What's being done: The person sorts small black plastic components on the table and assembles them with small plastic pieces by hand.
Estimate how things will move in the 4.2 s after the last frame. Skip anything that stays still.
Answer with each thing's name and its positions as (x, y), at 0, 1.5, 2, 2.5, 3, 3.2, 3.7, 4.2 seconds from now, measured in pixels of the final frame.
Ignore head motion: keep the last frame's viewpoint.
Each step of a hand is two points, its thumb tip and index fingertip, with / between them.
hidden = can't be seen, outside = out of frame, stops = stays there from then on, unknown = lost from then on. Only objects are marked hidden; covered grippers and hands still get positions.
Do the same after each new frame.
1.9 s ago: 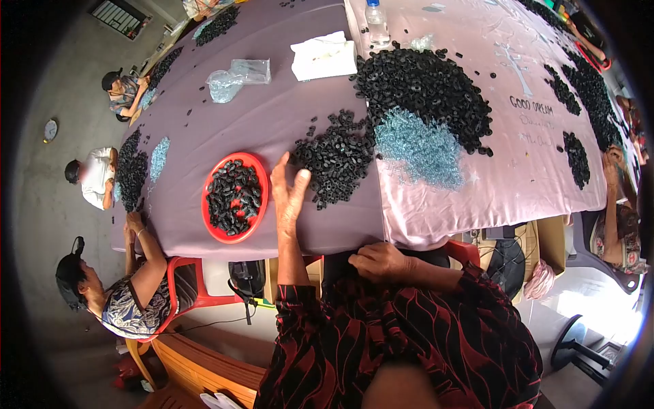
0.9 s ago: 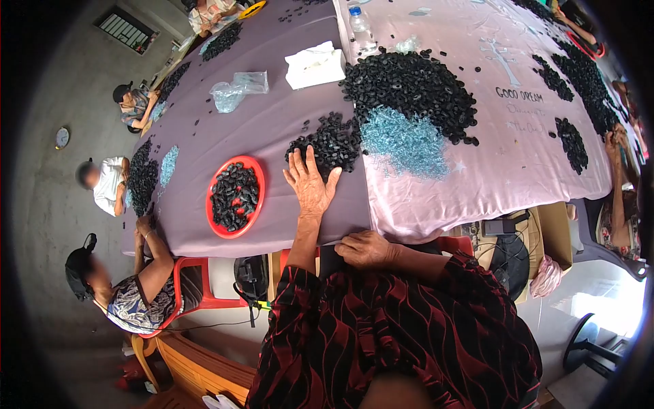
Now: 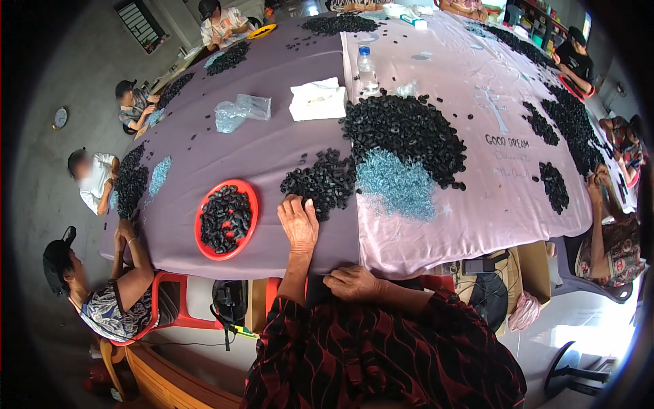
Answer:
small pile of black plastic components: (323, 181) (323, 181) (323, 181) (323, 181) (312, 193) stops
handful of black plastic components: hidden (434, 128) (441, 116) (289, 170) (280, 196) hidden hidden hidden
left hand: (310, 201)/(300, 197) (307, 199)/(300, 197) (280, 201)/(278, 202) (260, 203)/(268, 193) (257, 200)/(270, 190) (255, 201)/(270, 190) (255, 202)/(272, 193) (260, 201)/(274, 194)
right hand: (335, 288)/(329, 281) (424, 127)/(432, 119) (433, 112)/(435, 110) (283, 173)/(286, 166) (277, 205)/(278, 190) (279, 180)/(280, 174) (366, 227)/(370, 237) (465, 194)/(469, 189)

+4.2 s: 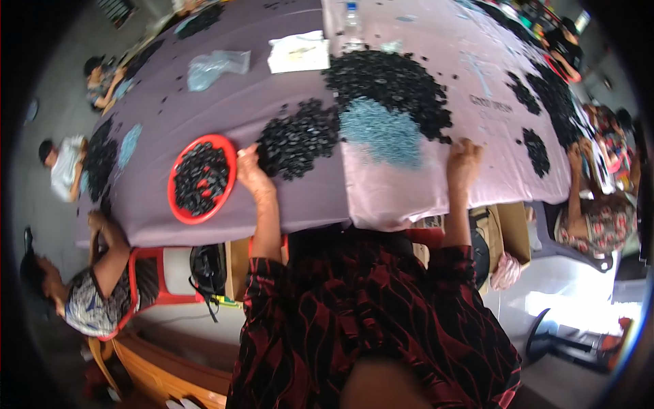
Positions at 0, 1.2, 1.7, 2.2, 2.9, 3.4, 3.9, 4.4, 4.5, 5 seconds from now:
pinch of small light blue plastic pieces: hidden hidden hidden hidden hidden (383, 152) (376, 160) (354, 171) (356, 170) (351, 167)
left hand: (240, 152)/(254, 145) (245, 157)/(255, 155) (274, 173)/(270, 170) (292, 180)/(286, 175) (295, 181)/(291, 172) (327, 177)/(326, 172) (328, 176)/(328, 171) (332, 178)/(329, 172) stops
right hand: (454, 146)/(457, 141) (364, 160)/(364, 154) (374, 166)/(373, 158) (372, 167)/(374, 164) (369, 166)/(373, 165) (380, 159)/(380, 153) (374, 162)/(379, 159) (352, 174)/(352, 171) (354, 173)/(353, 171) (353, 167)/(351, 166)

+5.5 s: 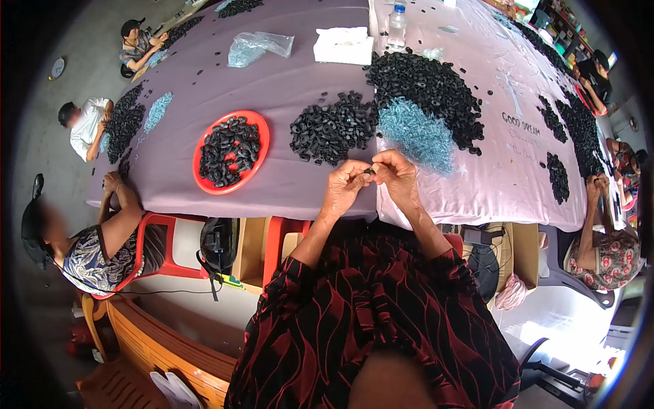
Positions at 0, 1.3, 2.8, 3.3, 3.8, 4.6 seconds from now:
pinch of small light blue plastic pieces: (373, 166) (381, 166) (365, 172) stops
small black plastic component: (368, 172) (303, 156) (359, 178) (358, 179) (360, 181) (363, 182)
left hand: (366, 174)/(369, 169) (303, 163)/(303, 153) (358, 181)/(359, 176) (360, 183)/(355, 178) (361, 187)/(358, 184) (362, 187)/(363, 181)
right hand: (375, 165)/(375, 161) (380, 170)/(382, 170) (366, 173)/(367, 170) stops

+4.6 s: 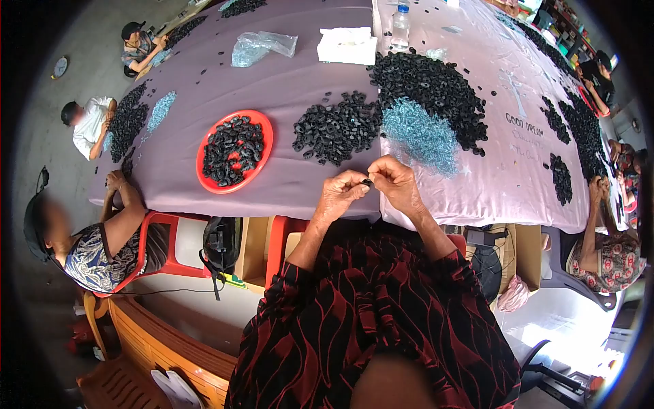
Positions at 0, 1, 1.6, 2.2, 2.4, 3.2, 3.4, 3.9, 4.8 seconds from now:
small black plastic cap: hidden hidden hidden hidden hidden (377, 154) (376, 162) (378, 172) (389, 176)
right hand: (371, 176)/(371, 174) (374, 187)/(370, 183) (378, 179)/(376, 173) (385, 135)/(384, 131) (385, 136)/(384, 129) (381, 153)/(372, 148) (381, 159)/(373, 157) (384, 168)/(374, 167) (398, 171)/(387, 171)

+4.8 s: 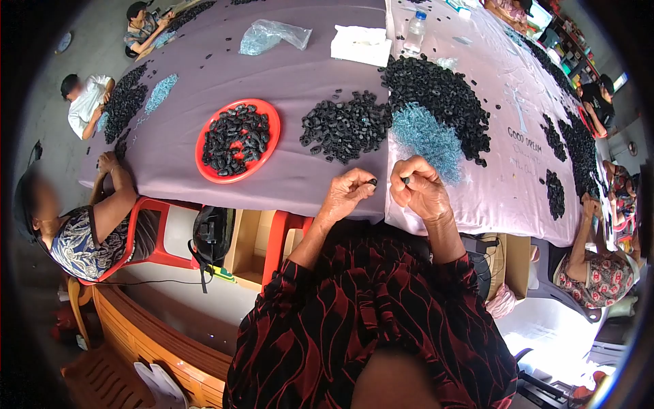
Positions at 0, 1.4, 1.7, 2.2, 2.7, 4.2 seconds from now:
small black plastic cap: (406, 180) (381, 176) (378, 179) (378, 182) (379, 183) (376, 179)
right hand: (414, 175)/(404, 174) (386, 175)/(382, 172) (381, 178)/(378, 177) (384, 183)/(383, 185) (384, 184)/(386, 188) (382, 184)/(384, 181)

